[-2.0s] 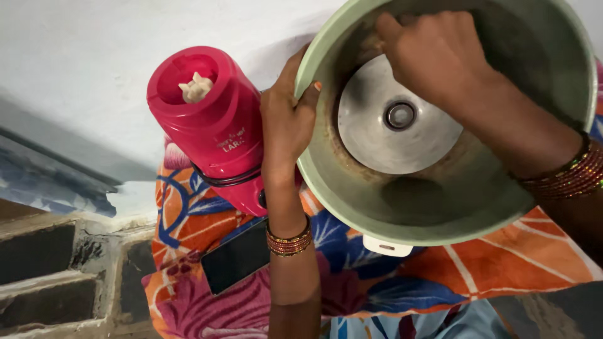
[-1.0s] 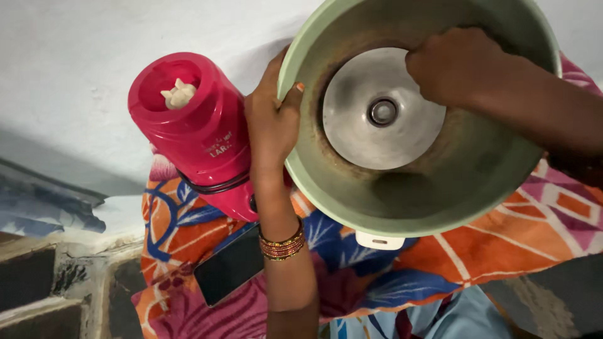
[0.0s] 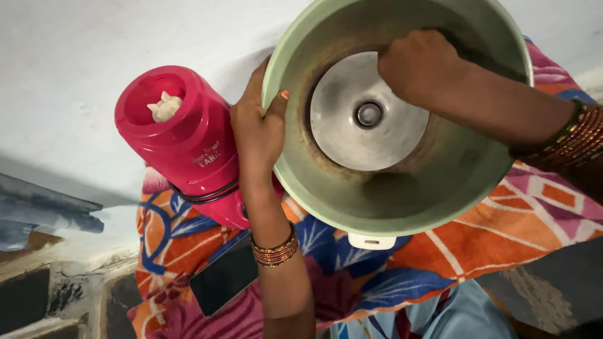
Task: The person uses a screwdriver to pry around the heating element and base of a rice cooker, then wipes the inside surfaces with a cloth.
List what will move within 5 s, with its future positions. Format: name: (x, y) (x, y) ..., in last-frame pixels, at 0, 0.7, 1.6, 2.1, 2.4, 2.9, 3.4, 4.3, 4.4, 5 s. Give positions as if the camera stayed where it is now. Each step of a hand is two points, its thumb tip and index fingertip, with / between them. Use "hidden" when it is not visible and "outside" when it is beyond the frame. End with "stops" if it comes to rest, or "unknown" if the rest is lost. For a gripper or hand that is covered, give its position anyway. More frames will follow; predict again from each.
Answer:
small yellow-handled screwdriver: hidden hidden (398, 75) (377, 105) (372, 116) (366, 120) (370, 116) (372, 110) stops
right hand: (405, 76)/(404, 74) (415, 76)/(413, 75) (406, 78)/(406, 62) (389, 104)/(392, 88) (381, 117)/(388, 107) (374, 121)/(374, 116) (376, 114)/(385, 112) (377, 111)/(390, 106) stops

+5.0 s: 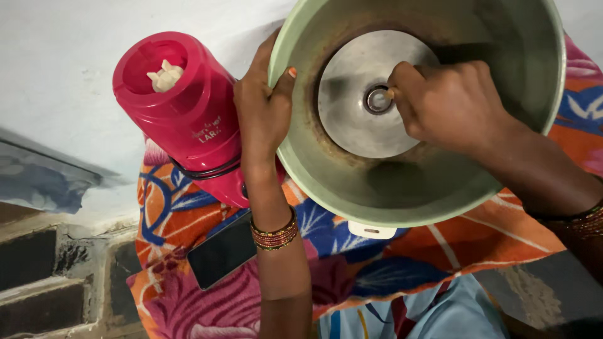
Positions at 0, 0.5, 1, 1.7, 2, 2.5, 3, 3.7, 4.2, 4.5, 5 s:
small yellow-handled screwdriver: (390, 93) (391, 90) (401, 55) (401, 65) (402, 65) (402, 63) (409, 56) (403, 65) stops
right hand: (397, 92)/(409, 88) (400, 88)/(409, 84) (409, 70)/(417, 64) (411, 69)/(416, 64) (414, 67)/(421, 64) (414, 66)/(421, 63) (420, 63)/(421, 55) (420, 63)/(424, 62) (424, 63)/(425, 56) (424, 62)/(422, 56) (419, 64)/(420, 59)

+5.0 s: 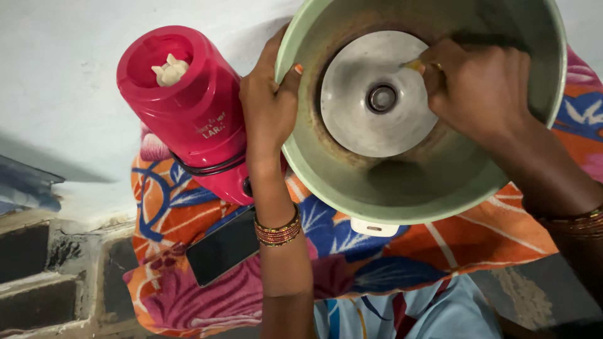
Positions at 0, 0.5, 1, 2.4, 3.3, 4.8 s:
small yellow-handled screwdriver: (415, 65) (417, 62) (417, 58) (376, 55) (379, 62) (382, 55)
right hand: (427, 65)/(429, 59) (431, 62)/(430, 57) (428, 63)/(431, 54) (390, 62)/(392, 54) (388, 67)/(389, 60) (392, 72)/(395, 66)

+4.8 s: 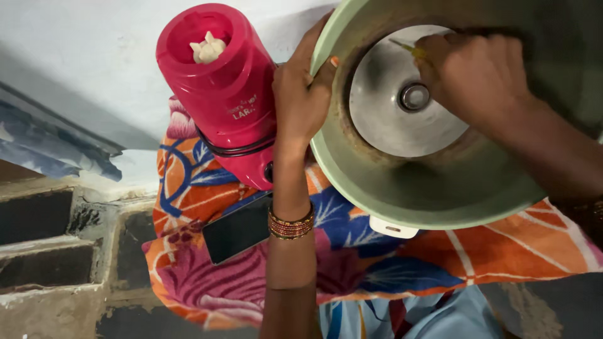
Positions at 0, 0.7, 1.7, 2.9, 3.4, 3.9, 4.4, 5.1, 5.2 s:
small yellow-handled screwdriver: (416, 53) (398, 67) (381, 80) (390, 65) (392, 70) (400, 55) (403, 57) (390, 78) (391, 76)
right hand: (425, 71)/(430, 65) (418, 87)/(414, 70) (413, 96)/(398, 75) (419, 90)/(407, 58) (418, 95)/(402, 63) (424, 91)/(411, 55) (422, 92)/(415, 62) (416, 101)/(403, 68) (418, 98)/(405, 67)

